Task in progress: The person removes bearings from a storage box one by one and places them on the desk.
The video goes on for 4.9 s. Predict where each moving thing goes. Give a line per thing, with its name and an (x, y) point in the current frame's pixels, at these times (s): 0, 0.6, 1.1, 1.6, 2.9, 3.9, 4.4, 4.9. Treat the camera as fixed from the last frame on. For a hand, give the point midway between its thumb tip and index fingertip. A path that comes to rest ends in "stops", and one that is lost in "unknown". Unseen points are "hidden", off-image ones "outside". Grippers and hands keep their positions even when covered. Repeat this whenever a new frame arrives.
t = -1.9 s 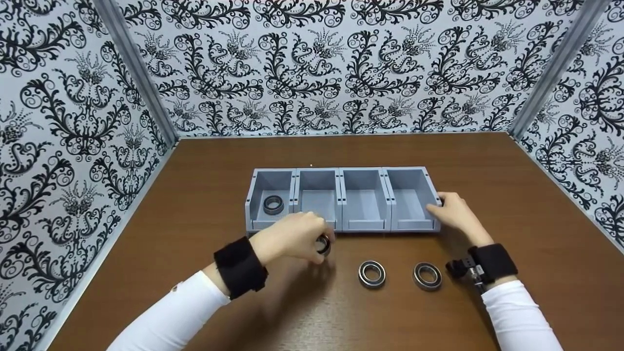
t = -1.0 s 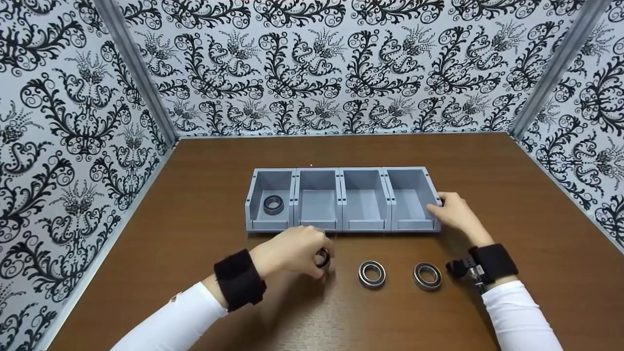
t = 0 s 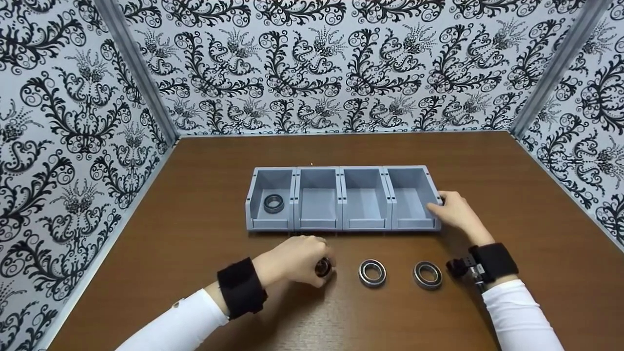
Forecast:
left hand: (330, 275) (328, 280) (328, 281) (328, 282) (332, 282) (329, 277) (323, 263) (314, 244)

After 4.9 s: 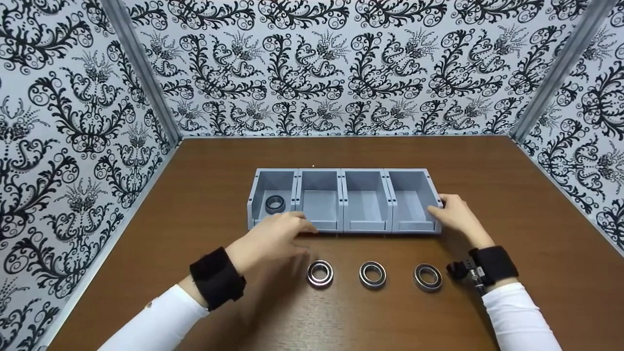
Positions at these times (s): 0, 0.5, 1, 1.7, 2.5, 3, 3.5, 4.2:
left hand: (315, 245) (304, 229) (292, 217) (286, 204) (285, 203) (287, 205) (282, 206) (281, 207)

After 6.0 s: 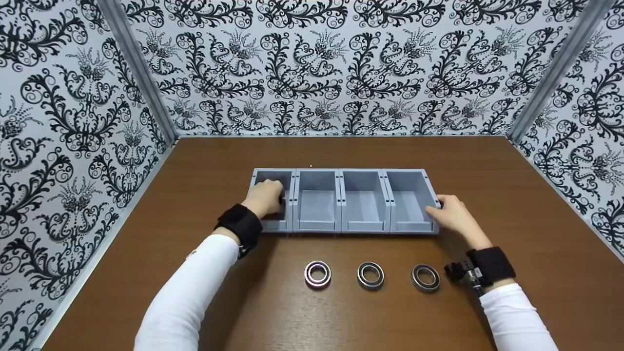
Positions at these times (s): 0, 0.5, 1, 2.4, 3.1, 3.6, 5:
black and silver ball bearing: (281, 198) (278, 197) (279, 196) (278, 187) (278, 183) (278, 183) (274, 192)
left hand: (278, 206) (281, 205) (283, 201) (282, 194) (284, 191) (284, 191) (280, 199)

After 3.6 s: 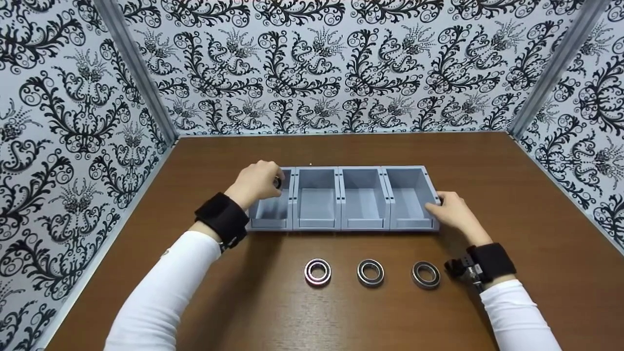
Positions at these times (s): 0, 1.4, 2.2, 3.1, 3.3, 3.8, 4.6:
black and silver ball bearing: (277, 181) (273, 191) (273, 201) (272, 216) (273, 219) (272, 229) (269, 245)
left hand: (283, 190) (279, 198) (278, 209) (278, 223) (278, 226) (279, 235) (274, 254)

